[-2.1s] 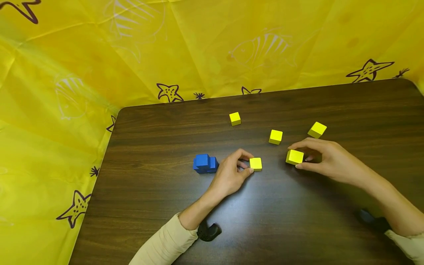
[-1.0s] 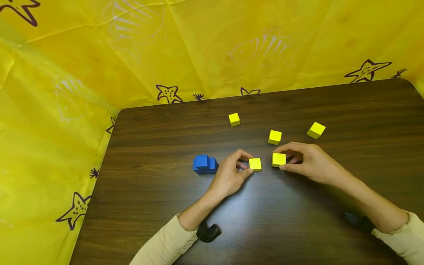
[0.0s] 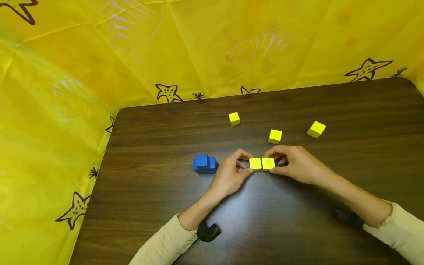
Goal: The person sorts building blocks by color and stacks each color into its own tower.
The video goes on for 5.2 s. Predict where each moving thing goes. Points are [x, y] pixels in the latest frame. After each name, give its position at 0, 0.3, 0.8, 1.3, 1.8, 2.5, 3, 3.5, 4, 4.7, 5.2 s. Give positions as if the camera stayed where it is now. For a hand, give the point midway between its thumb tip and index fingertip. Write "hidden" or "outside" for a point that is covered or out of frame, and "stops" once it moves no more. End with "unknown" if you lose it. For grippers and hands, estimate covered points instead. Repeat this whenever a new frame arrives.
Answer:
right hand: [267, 167] [266, 166] [265, 167] [265, 166] [274, 153] [288, 141] [297, 133] [306, 129] [315, 126] [321, 124] [318, 126]

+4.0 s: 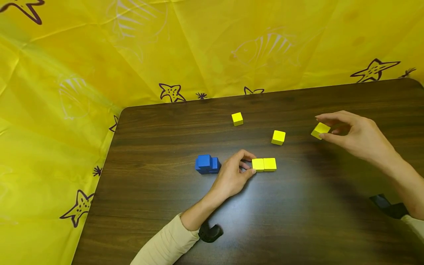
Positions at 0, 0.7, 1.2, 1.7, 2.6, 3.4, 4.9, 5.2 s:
yellow cube block: [321, 131] [321, 131] [321, 130] [321, 131] [320, 129] [319, 125] [298, 140] [290, 144]
right hand: [320, 127] [325, 125] [322, 127] [321, 129] [321, 128] [322, 125] [301, 142] [292, 147]

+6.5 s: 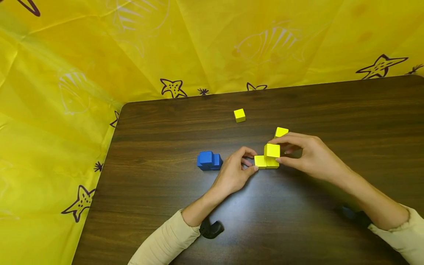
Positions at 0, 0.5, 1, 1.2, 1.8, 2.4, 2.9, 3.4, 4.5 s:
yellow cube block: [272, 152] [266, 156] [263, 159] stops
right hand: [273, 155] [267, 159] [263, 160] [263, 161] [262, 161] [262, 161] [264, 161] [272, 155] [285, 136]

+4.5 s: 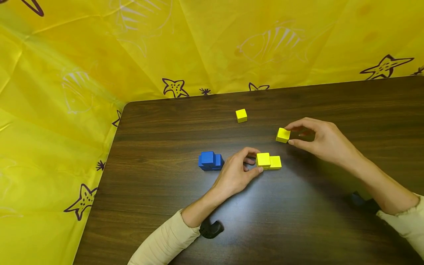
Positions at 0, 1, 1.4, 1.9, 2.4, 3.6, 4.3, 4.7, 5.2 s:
yellow cube block: [283, 135] [283, 135] [283, 135] [283, 136] [286, 137] [286, 147] [281, 155] [278, 157] [277, 159]
right hand: [287, 137] [286, 134] [285, 136] [284, 136] [287, 137] [287, 148] [282, 157] [280, 159] [279, 161]

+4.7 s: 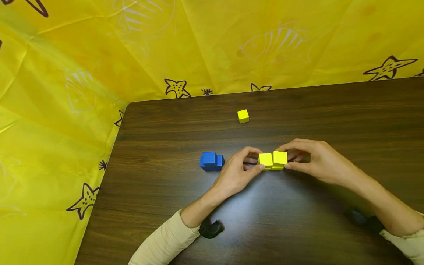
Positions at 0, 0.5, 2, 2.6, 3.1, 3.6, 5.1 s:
right hand: [282, 160] [280, 161] [280, 155] [275, 141] [270, 131] [263, 124] [246, 113]

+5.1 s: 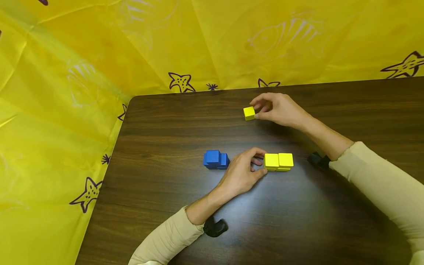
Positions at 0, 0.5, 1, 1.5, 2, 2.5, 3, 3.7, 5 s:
yellow cube block: [249, 113] [249, 113] [249, 113] [251, 114] [256, 117] [265, 122] [273, 130] [281, 146] [282, 158]
right hand: [253, 110] [250, 112] [250, 112] [252, 112] [257, 115] [266, 120] [276, 129] [284, 145] [284, 160]

